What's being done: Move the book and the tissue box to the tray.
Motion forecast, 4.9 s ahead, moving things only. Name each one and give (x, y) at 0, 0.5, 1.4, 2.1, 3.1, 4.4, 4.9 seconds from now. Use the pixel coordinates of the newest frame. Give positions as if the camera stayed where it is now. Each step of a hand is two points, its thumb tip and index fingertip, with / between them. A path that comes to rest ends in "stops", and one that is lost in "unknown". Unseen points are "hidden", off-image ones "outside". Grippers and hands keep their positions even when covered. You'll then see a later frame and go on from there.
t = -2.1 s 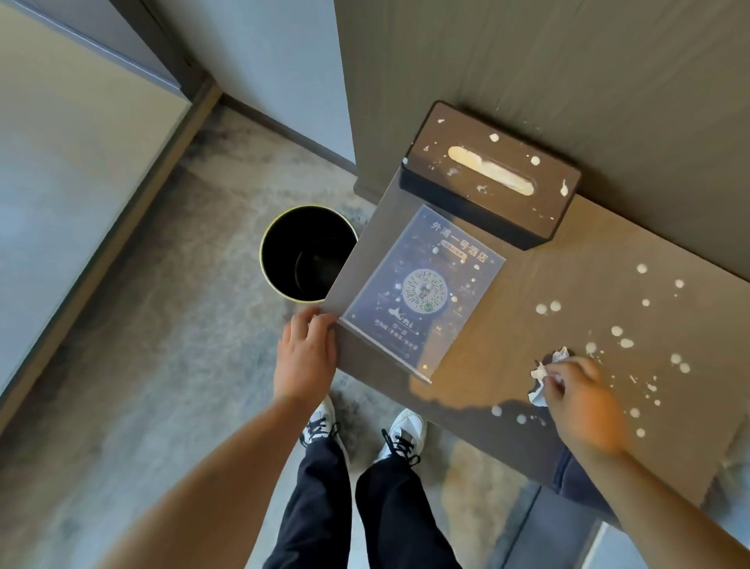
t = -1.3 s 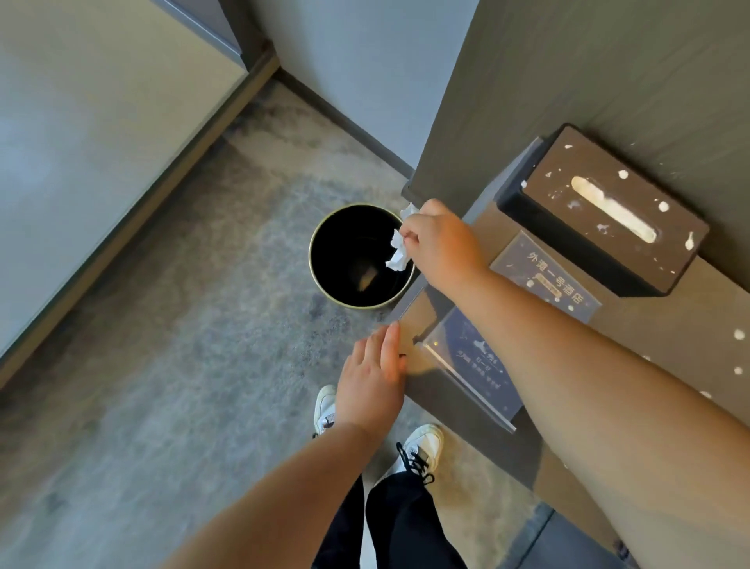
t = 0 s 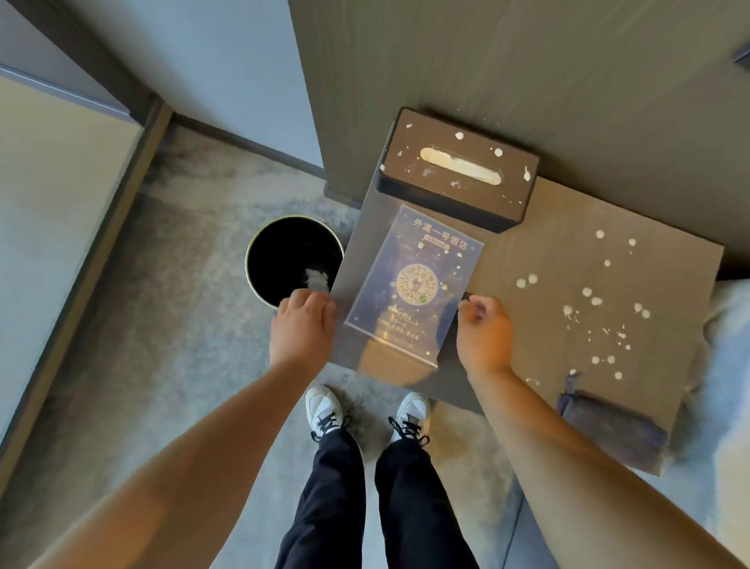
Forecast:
blue acrylic QR code sign: (416, 285) (416, 285) (637, 424) outside outside outside outside
left hand: (326, 301)/(329, 299) (355, 286)/(359, 304) (556, 388)/(551, 410) outside outside (722, 500)/(692, 500) (422, 245)/(406, 241)
right hand: (466, 302)/(466, 300) (451, 316)/(445, 320) (657, 495)/(646, 516) outside outside outside (552, 286)/(545, 287)

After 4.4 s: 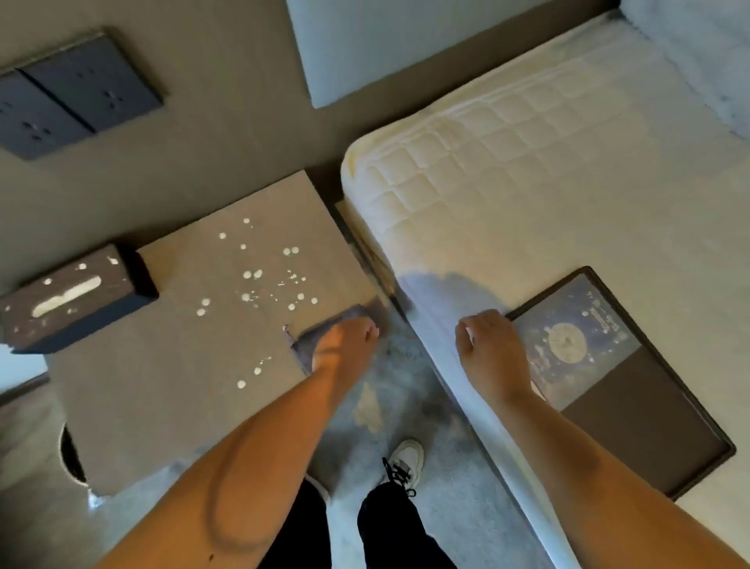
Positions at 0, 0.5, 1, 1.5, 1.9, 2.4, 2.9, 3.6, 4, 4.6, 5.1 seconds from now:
dark brown tissue box: (70, 300) (70, 300) (69, 298) (67, 298) (70, 290) (231, 293) (581, 376) (679, 456) (668, 453) (668, 458) (662, 457)
left hand: (371, 328)/(368, 342) (51, 377)/(61, 377) (5, 341)/(37, 346) (9, 326)/(36, 327) (3, 319)/(26, 318) (158, 300)/(178, 301) (516, 326)/(505, 319) (630, 492)/(611, 491) (606, 482)/(602, 492) (611, 493)/(606, 506) (546, 438)/(516, 443)
right hand: (467, 329)/(468, 340) (174, 311)/(191, 309) (117, 265)/(131, 278) (106, 270)/(111, 273) (110, 266)/(129, 268) (295, 285)/(307, 283) (644, 423)/(643, 420) (736, 451)/(735, 435) (714, 430)/(711, 410) (705, 426)/(707, 399) (686, 425)/(699, 415)

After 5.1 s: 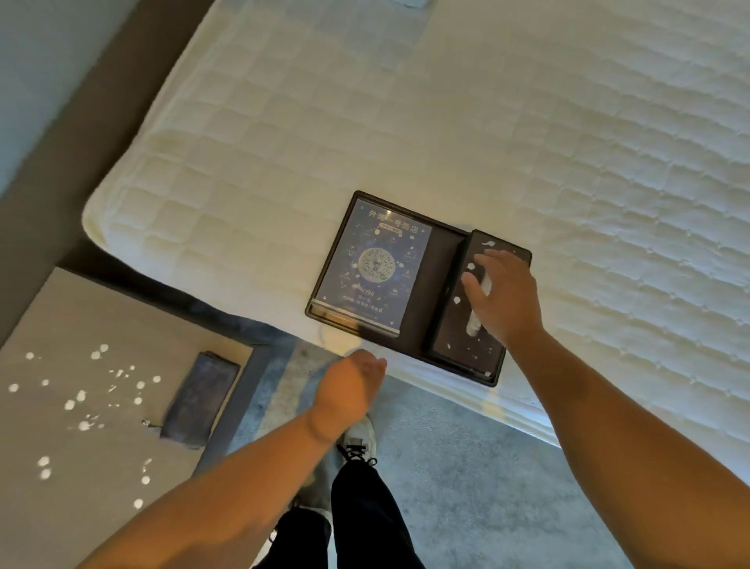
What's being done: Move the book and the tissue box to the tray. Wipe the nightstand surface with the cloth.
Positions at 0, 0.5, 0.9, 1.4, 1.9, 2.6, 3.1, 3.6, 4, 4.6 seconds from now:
folded dark gray cloth: (198, 399) (198, 399) (198, 399) (212, 390) (180, 455) outside (2, 436) (98, 467) (167, 503) outside
left hand: (385, 358)/(374, 377) (180, 445)/(173, 446) (88, 544)/(88, 539) (61, 541)/(25, 550) (37, 559)/outside (43, 557)/(2, 568) (42, 556)/(1, 568) (42, 557)/(0, 568) (37, 559)/outside (47, 508)/(9, 515)
right hand: (467, 275)/(477, 259) (237, 374)/(257, 354) (199, 442)/(202, 413) (216, 436)/(192, 409) (167, 471)/(151, 459) outside outside (97, 503)/(76, 492) (167, 533)/(145, 525) outside

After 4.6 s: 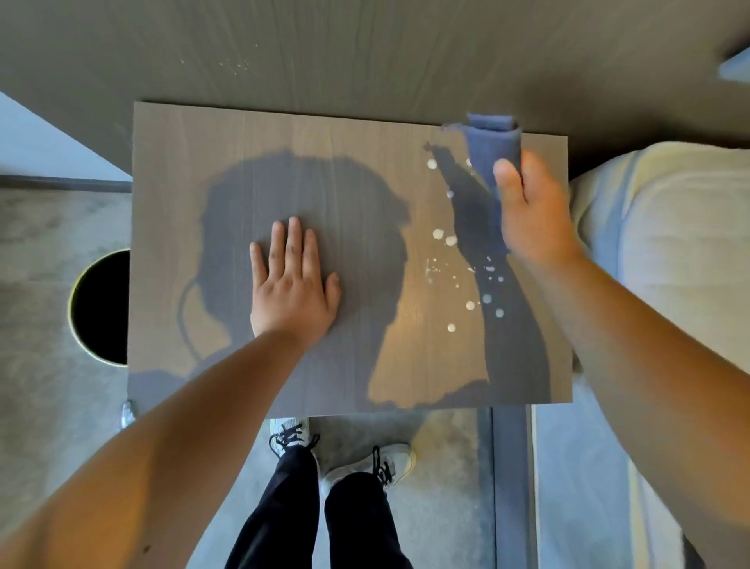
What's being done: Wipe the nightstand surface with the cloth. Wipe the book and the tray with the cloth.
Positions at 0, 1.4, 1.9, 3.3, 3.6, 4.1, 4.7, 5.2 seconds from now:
folded dark gray cloth: (496, 158) (438, 385) (517, 140) (378, 431) (394, 457) (397, 484) outside outside
left hand: (331, 271)/(302, 231) (331, 273)/(300, 230) (330, 276)/(301, 233) (324, 279)/(305, 234) (354, 337)/(355, 314) (385, 423)/(393, 401) (663, 516)/(667, 514) outside
right hand: (502, 163)/(490, 177) (426, 398)/(422, 374) (526, 153)/(526, 131) (378, 450)/(376, 423) (396, 422)/(381, 400) (400, 491)/(385, 455) (650, 562)/(647, 553) outside

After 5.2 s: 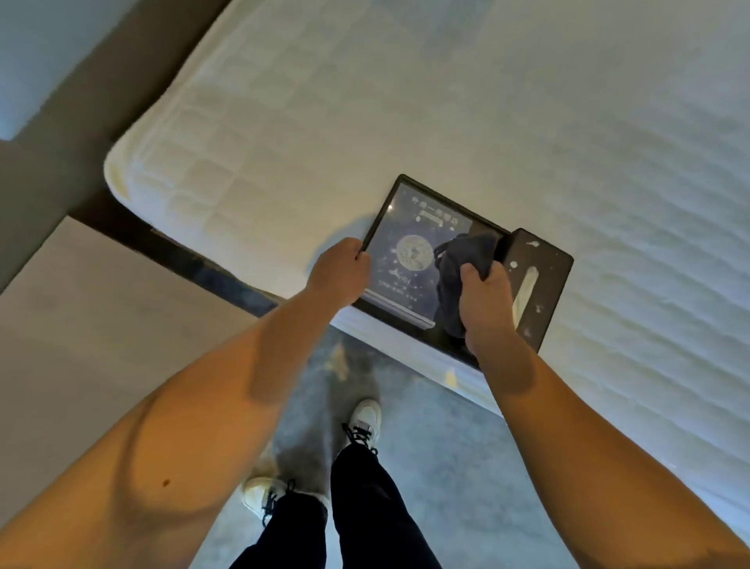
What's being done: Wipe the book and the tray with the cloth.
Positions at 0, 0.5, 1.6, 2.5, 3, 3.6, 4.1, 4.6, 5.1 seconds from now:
blue acrylic QR code sign: (414, 253) (413, 253) (406, 309) (432, 291) (426, 268) (415, 245) (431, 255) (415, 243) (403, 245)
folded dark gray cloth: (464, 276) (451, 278) (410, 245) (422, 263) (449, 261) (474, 295) (391, 296) (481, 287) (434, 305)
left hand: (359, 253)/(365, 258) (365, 245)/(362, 251) (369, 300)/(386, 296) (394, 278)/(415, 278) (390, 248)/(401, 253) (375, 229)/(392, 231) (389, 244)/(404, 252) (372, 230)/(386, 233) (366, 235)/(380, 237)
right hand: (470, 263)/(467, 259) (463, 262)/(461, 262) (383, 260)/(389, 226) (409, 286)/(416, 261) (453, 278)/(455, 256) (480, 310)/(473, 293) (415, 316)/(383, 302) (486, 306)/(476, 286) (454, 328)/(426, 308)

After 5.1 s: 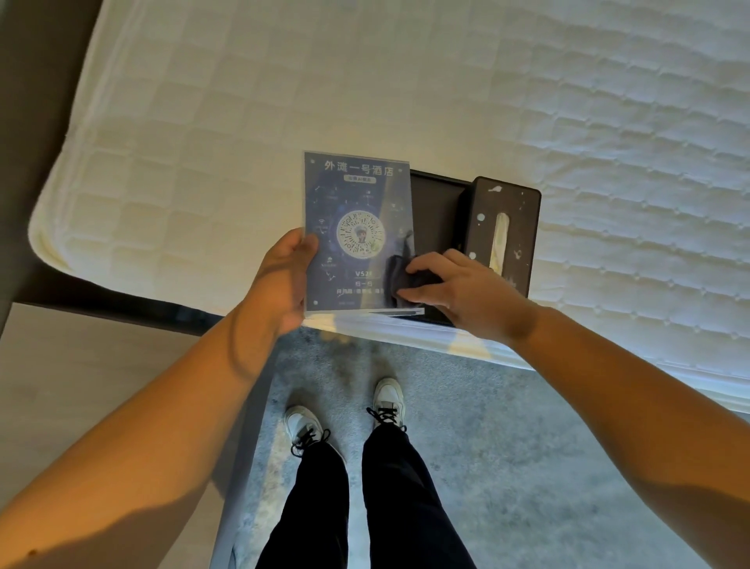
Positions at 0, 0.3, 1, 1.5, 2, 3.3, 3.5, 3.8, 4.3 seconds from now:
blue acrylic QR code sign: (360, 235) (327, 234) (258, 263) (6, 414) outside outside outside stops
folded dark gray cloth: (412, 282) (430, 241) (396, 241) stops
left hand: (318, 237)/(333, 234) (282, 239)/(298, 235) (212, 282)/(232, 278) outside/(20, 440) outside outside outside outside (66, 478)/(58, 473)
right hand: (437, 303)/(402, 292) (447, 264)/(426, 244) (319, 251)/(316, 269) (101, 349)/(133, 362) outside outside outside outside (117, 404)/(125, 382)

